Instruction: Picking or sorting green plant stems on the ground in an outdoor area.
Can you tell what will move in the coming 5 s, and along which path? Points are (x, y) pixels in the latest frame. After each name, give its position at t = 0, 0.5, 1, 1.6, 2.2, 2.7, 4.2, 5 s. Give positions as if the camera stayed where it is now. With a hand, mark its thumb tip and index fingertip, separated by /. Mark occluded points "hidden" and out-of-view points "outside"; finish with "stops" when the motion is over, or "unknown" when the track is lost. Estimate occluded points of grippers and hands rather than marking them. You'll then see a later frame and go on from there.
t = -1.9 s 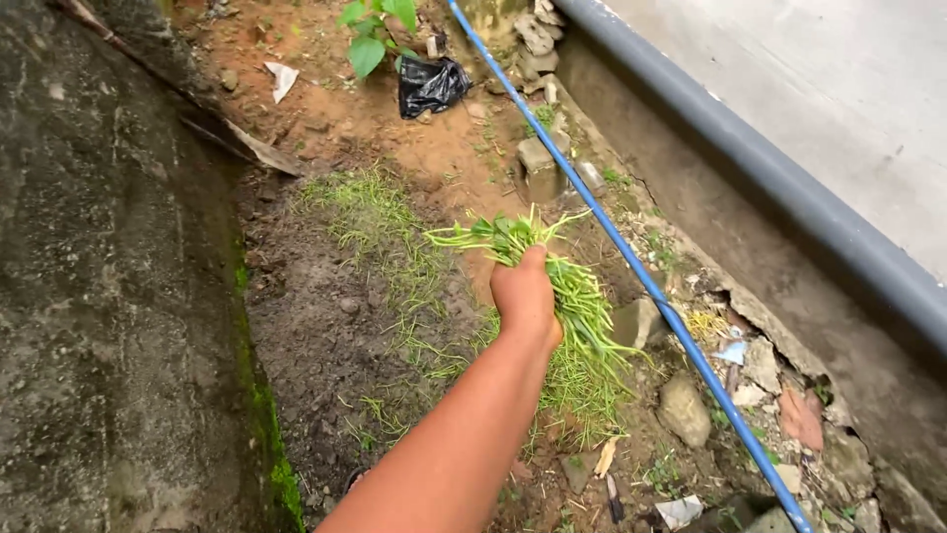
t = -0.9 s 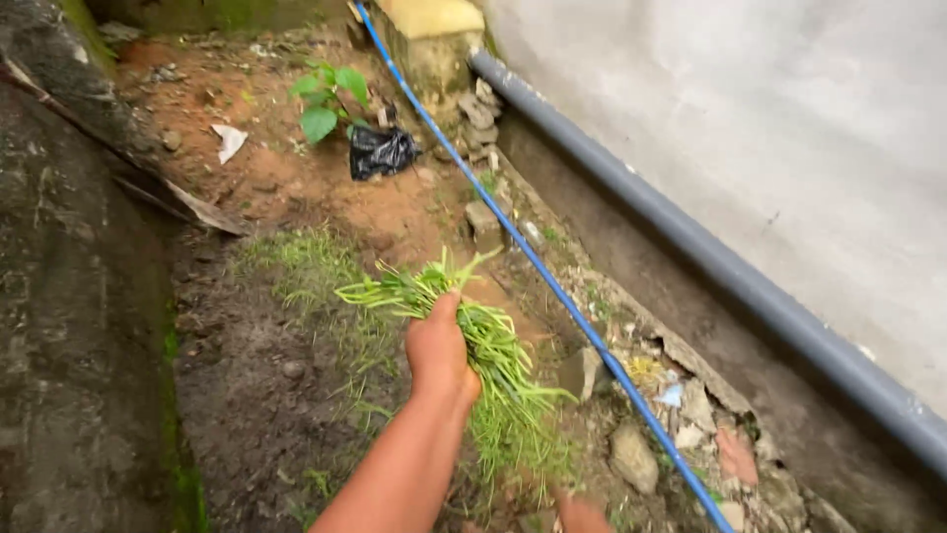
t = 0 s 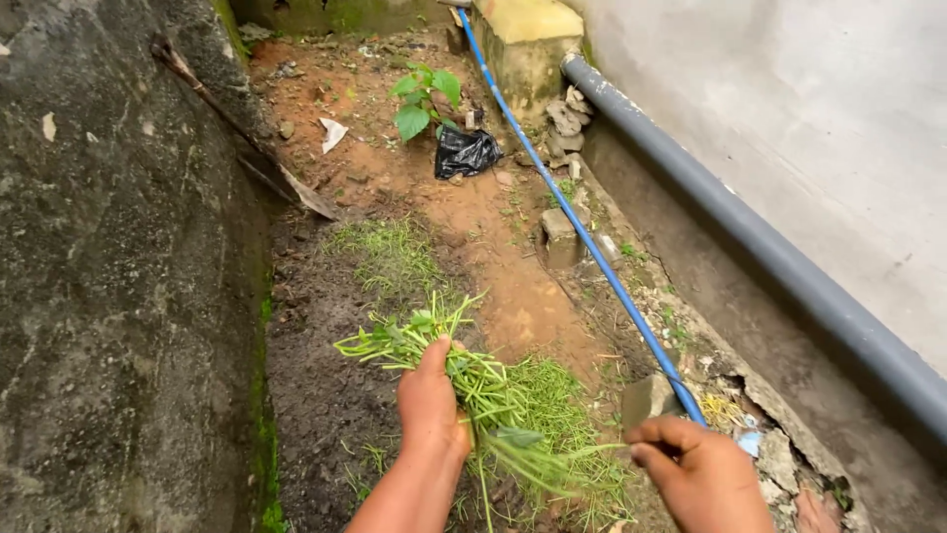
bunch of green stems: (447, 360) (505, 307) (582, 341) (590, 353) (572, 336) (533, 302) (362, 369) (375, 348)
short green stem cutting: hidden hidden hidden hidden hidden (728, 342) (576, 498) (453, 310)
left hand: (440, 339)/(445, 340) (499, 290)/(504, 298) (588, 320)/(588, 330) (596, 334)/(586, 334) (574, 314)/(571, 318) (541, 281)/(534, 283) (364, 354)/(370, 358) (379, 339)/(374, 339)
right hand: (631, 448)/(629, 440) (740, 352)/(735, 343) (654, 391)/(651, 380) (702, 414)/(695, 405) (659, 400)/(662, 404) (744, 370)/(749, 379) (563, 509)/(569, 515) (443, 313)/(445, 313)

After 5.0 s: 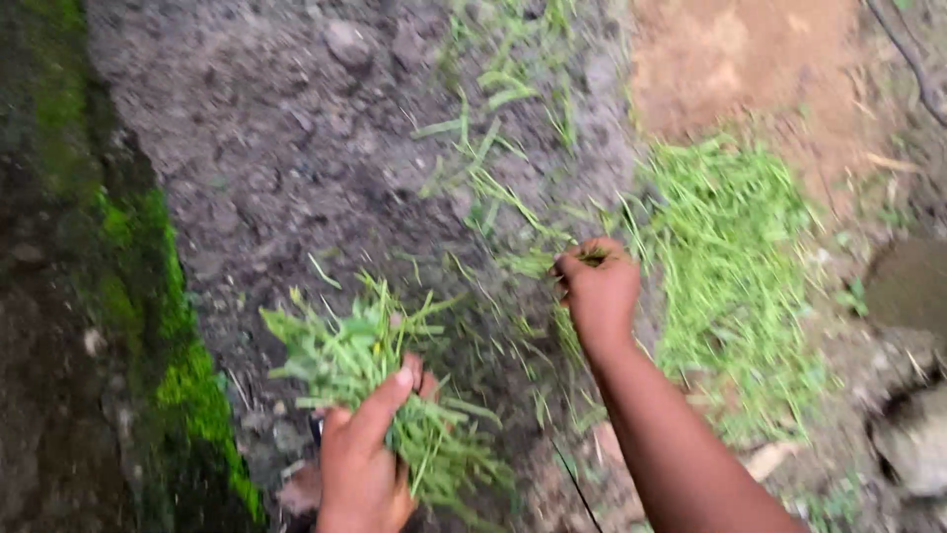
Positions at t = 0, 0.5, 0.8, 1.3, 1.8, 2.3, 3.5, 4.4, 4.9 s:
bunch of green stems: (388, 392) (346, 389) (336, 397) (314, 422) (312, 416) (306, 413) (325, 385) (340, 392) (345, 393)
short green stem cutting: (589, 259) (484, 240) (481, 233) hidden hidden hidden hidden hidden hidden
curved green stem cutting: hidden hidden hidden hidden hidden (462, 356) hidden (445, 294) (452, 284)
left hand: (399, 379)/(392, 341) (364, 370)/(345, 340) (344, 375)/(325, 353) (282, 389)/(302, 387) (268, 388)/(289, 393) (271, 383)/(283, 380) (290, 360)/(309, 363) (308, 367)/(330, 369) (315, 366)/(332, 361)
right hand: (563, 257)/(567, 259) (483, 249)/(493, 238) (479, 238)/(486, 224) (502, 434)/(510, 427) (473, 505)/(478, 473) (483, 393)/(489, 373) (479, 251)/(491, 257) (475, 288)/(461, 257) (467, 264)/(464, 259)

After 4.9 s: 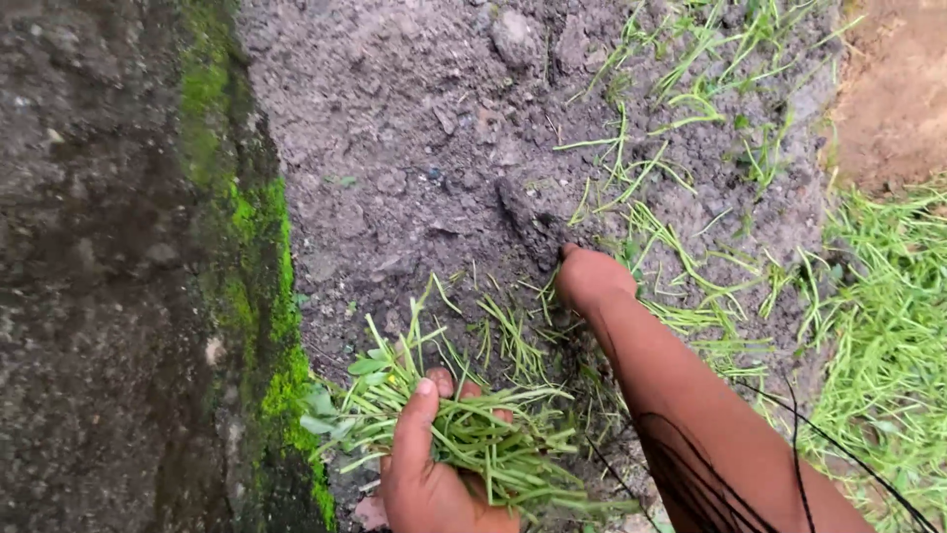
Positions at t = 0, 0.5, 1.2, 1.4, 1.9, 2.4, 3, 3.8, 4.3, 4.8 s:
bunch of green stems: (448, 426) (461, 419) (452, 416) (456, 417) (451, 428) (450, 435) (493, 430) (455, 439) (447, 426) (455, 423)
curved green stem cutting: (550, 284) (540, 273) (517, 234) (519, 231) (531, 230) (526, 224) stops
left hand: (418, 389)/(435, 382) (427, 377)/(445, 371) (425, 375)/(442, 377) (428, 380)/(446, 379) (427, 390)/(444, 382) (444, 396)/(442, 386) (507, 399)/(478, 355) (440, 403)/(452, 395) (420, 392)/(431, 386) (433, 390)/(442, 381)
right hand: (573, 265)/(566, 256) (559, 290)/(555, 271) (563, 270)/(560, 259) (558, 272)/(558, 255) (562, 254)/(559, 235) (576, 381)/(565, 339) (613, 450)/(615, 443) (580, 269)/(592, 272) (584, 266)/(588, 267) (573, 257)/(590, 259)

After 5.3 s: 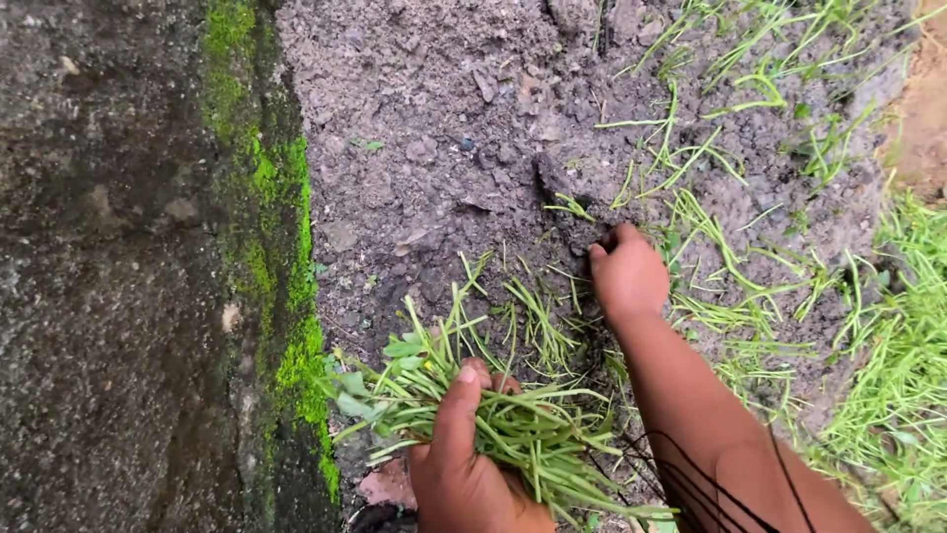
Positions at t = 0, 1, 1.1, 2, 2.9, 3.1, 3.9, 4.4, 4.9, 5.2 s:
bunch of green stems: (478, 419) (476, 419) (479, 419) (484, 442) (472, 444) (476, 447) (498, 437) (497, 438) (488, 447) (491, 445)
thin green stem: hidden hidden hidden hidden hidden hidden (596, 442) (668, 348) (634, 288) (625, 293)
left hand: (459, 377)/(464, 368) (460, 383)/(476, 374) (462, 382)/(475, 376) (467, 406)/(466, 393) (459, 406)/(463, 397) (461, 406)/(472, 401) (512, 404)/(495, 373) (502, 401)/(492, 382) (495, 408)/(494, 395) (491, 399)/(488, 390)
right hand: (597, 254)/(615, 246) (612, 283)/(601, 266) (608, 294)/(594, 273) (607, 279)/(593, 242) (606, 286)/(598, 248) (632, 287)/(649, 300) (639, 467)/(642, 469) (691, 470)/(683, 469) (643, 295)/(653, 290) (635, 293)/(648, 283)

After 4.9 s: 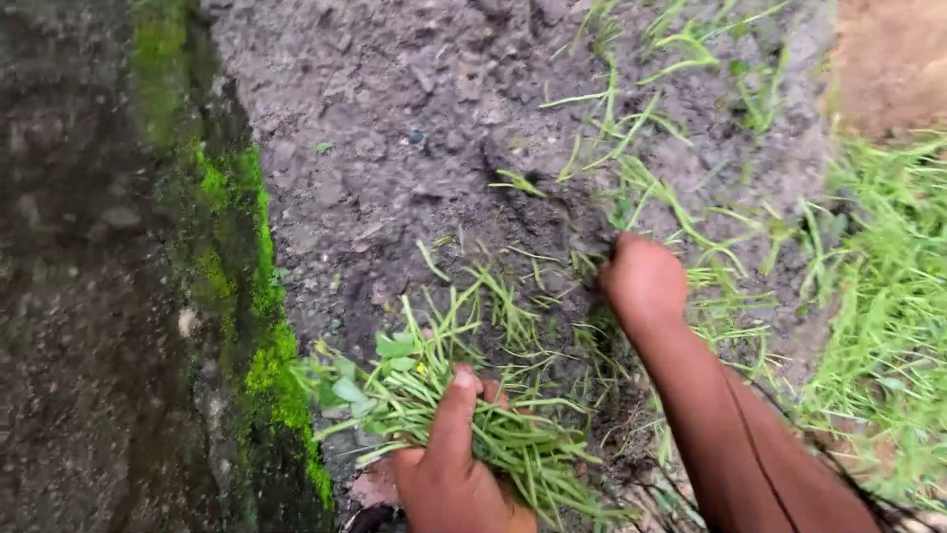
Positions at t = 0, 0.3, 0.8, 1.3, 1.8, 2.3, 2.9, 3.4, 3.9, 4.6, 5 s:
bunch of green stems: (456, 419) (457, 416) (477, 412) (476, 413) (471, 415) (498, 393) (511, 374) (496, 401) (487, 406) (469, 407) (476, 411)
leafy green sprig: hidden hidden hidden hidden hidden (381, 329) (421, 272) (628, 239) hidden hidden hidden
left hand: (459, 380)/(459, 369) (453, 371)/(452, 364) (484, 384)/(499, 375) (481, 376)/(485, 371) (484, 382)/(483, 370) (546, 398)/(528, 367) (570, 412)/(541, 371) (510, 375)/(503, 363) (491, 378)/(474, 363) (473, 375)/(465, 370) (478, 381)/(470, 372)
right hand: (613, 263)/(623, 257) (606, 263)/(619, 252) (598, 249)/(615, 252) (597, 273)/(582, 243) (579, 288)/(581, 310) (573, 330)/(561, 269) (423, 288)/(476, 311) (614, 202)/(598, 210) (582, 251)/(589, 255) (557, 235)/(576, 233) (542, 228)/(542, 222)

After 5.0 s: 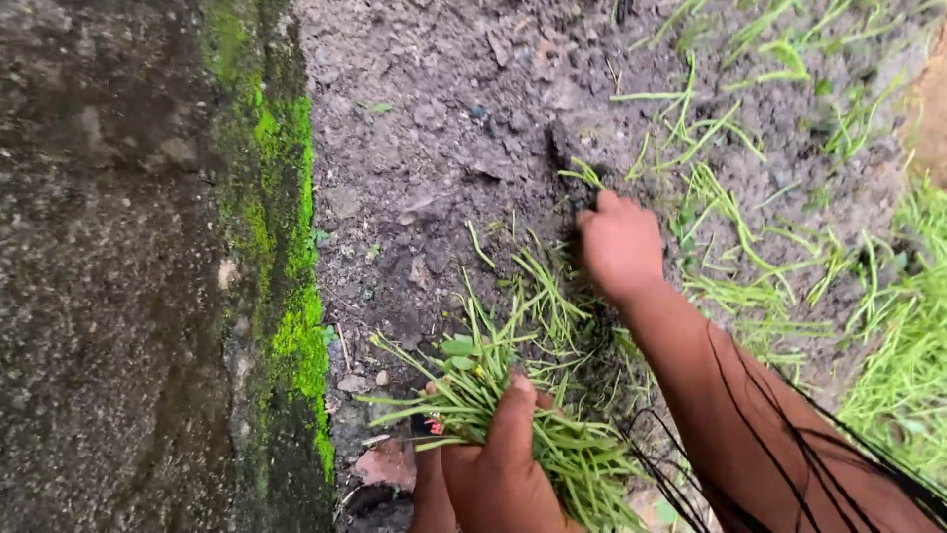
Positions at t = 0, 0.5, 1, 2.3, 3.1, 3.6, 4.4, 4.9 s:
bunch of green stems: (507, 415) (506, 427) (529, 437) (528, 453) (528, 493) (518, 488) (555, 481) (570, 490)
left hand: (515, 384)/(503, 373) (519, 395)/(498, 376) (538, 405)/(507, 382) (538, 419)/(524, 400) (526, 473)/(471, 401) (534, 476)/(516, 430) (579, 476)/(557, 428) (595, 489)/(593, 485)
right hand: (585, 233)/(586, 227) (700, 287)/(701, 299) (654, 311)/(663, 310) (709, 316)/(717, 319) (692, 316)/(705, 309) (735, 324)/(744, 322) (726, 327)/(732, 319) (878, 389)/(943, 406)

